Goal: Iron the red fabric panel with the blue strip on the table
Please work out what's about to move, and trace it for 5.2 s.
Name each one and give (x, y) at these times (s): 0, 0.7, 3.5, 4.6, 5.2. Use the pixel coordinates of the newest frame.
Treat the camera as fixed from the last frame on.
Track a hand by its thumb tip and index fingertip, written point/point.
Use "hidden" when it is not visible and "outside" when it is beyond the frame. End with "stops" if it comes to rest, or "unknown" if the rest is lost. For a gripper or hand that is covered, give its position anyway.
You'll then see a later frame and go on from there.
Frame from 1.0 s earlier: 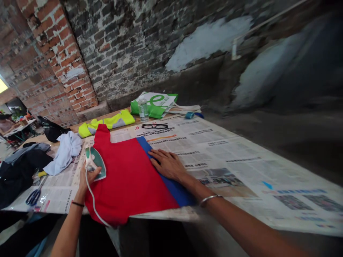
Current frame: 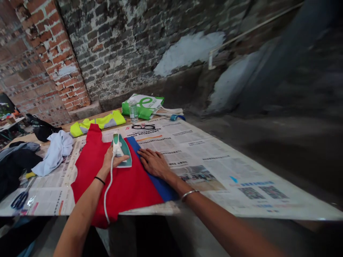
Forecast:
white and teal steam iron: (121, 151) hidden (87, 166) (87, 166) (88, 162)

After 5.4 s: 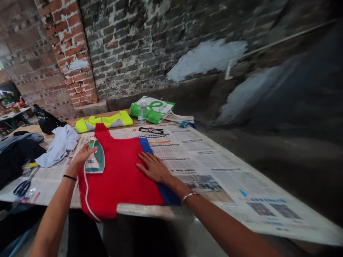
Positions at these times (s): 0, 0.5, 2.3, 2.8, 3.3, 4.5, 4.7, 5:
white and teal steam iron: (94, 157) (92, 178) (124, 168) (137, 147) (126, 180) (92, 163) (91, 178) (91, 180)
left hand: (98, 149)/(93, 148) (85, 176)/(88, 170) (129, 181)/(123, 165) (146, 153)/(139, 144) (132, 199)/(127, 185) (95, 170)/(90, 160) (92, 189)/(88, 174) (92, 193)/(88, 178)
right hand: (137, 165)/(137, 156) (137, 164)/(137, 156) (156, 162)/(151, 155) (158, 162)/(155, 154) (158, 164)/(154, 157) (128, 186)/(127, 170) unknown

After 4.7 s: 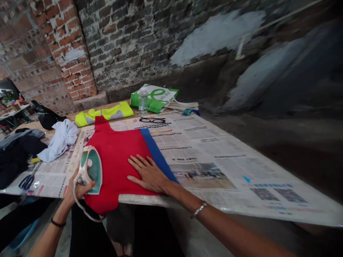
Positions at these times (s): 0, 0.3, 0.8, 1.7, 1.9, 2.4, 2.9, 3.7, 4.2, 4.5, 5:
white and teal steam iron: (90, 170) (90, 173) (120, 168) (127, 165) (108, 171) (92, 159) (93, 151) (121, 177) (128, 139) (139, 150) (100, 177)
left hand: (92, 181)/(87, 167) (92, 184)/(88, 170) (123, 180)/(119, 165) (130, 181)/(125, 163) (109, 185)/(106, 168) (95, 167)/(90, 156) (99, 157)/(92, 148) (123, 192)/(120, 173) (137, 144)/(130, 136) (148, 161)/(140, 147) (104, 191)/(100, 174)

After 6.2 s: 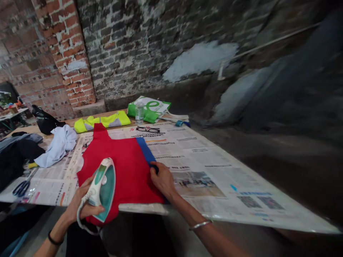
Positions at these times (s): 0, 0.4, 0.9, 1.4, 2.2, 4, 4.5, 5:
white and teal steam iron: (102, 189) (123, 156) (139, 164) (99, 182) (91, 171) hidden (127, 166) (124, 169)
left hand: (104, 207)/(104, 185) (130, 165)/(124, 152) (145, 180)/(140, 164) (103, 197)/(99, 182) (94, 182)/(90, 170) unknown
right hand: (153, 168)/(149, 163) (153, 167)/(149, 162) (159, 161)/(154, 160) (157, 162)/(152, 164) (155, 163)/(151, 165) (153, 162)/(149, 163) (131, 154)/(134, 152) (111, 156)/(114, 147)

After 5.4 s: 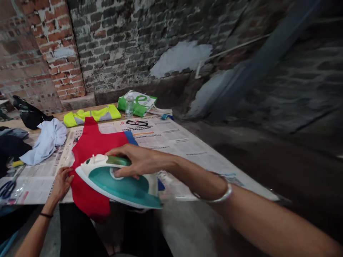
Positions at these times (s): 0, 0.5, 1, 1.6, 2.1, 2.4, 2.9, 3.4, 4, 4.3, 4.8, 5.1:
white and teal steam iron: (121, 182) (117, 168) (119, 178) (130, 163) (114, 144) (124, 157) (110, 140) (93, 136) (125, 154) (126, 156) (126, 164) (116, 151)
left hand: (72, 174)/(73, 170) (71, 181)/(72, 179) (71, 181)/(71, 179) (111, 187)/(111, 179) (118, 192)/(119, 180) (119, 192)/(119, 180) (120, 194)/(121, 181) (121, 199)/(122, 183) (120, 193)/(121, 180) stops
right hand: (113, 175)/(105, 164) (116, 166)/(105, 162) (111, 175)/(116, 169) (119, 152)/(125, 148) (106, 135)/(109, 133) (113, 145)/(117, 142) (104, 137)/(105, 132) (87, 134)/(88, 129) (114, 140)/(119, 147) (116, 141)/(120, 148) (115, 148)/(119, 153) (107, 137)/(112, 146)

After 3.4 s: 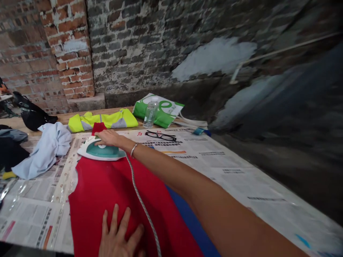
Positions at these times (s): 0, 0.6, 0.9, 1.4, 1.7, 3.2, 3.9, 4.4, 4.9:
white and teal steam iron: (102, 148) (149, 187) (150, 189) (151, 203) (136, 178) (149, 190) (154, 212) (128, 231) hidden
left hand: (138, 251)/(141, 226) (138, 246)/(141, 225) (138, 246)/(140, 225) (139, 247)/(140, 225) (135, 246)/(139, 224) (131, 240)/(127, 213) (127, 237)/(126, 213) (83, 225)/(84, 207) (84, 227)/(83, 205)
right hand: (95, 146)/(96, 139) (134, 162)/(140, 173) (136, 164)/(140, 174) (135, 175)/(139, 182) (123, 156)/(129, 169) (137, 163)/(141, 173) (139, 179)/(143, 186) (109, 199)/(115, 199) unknown

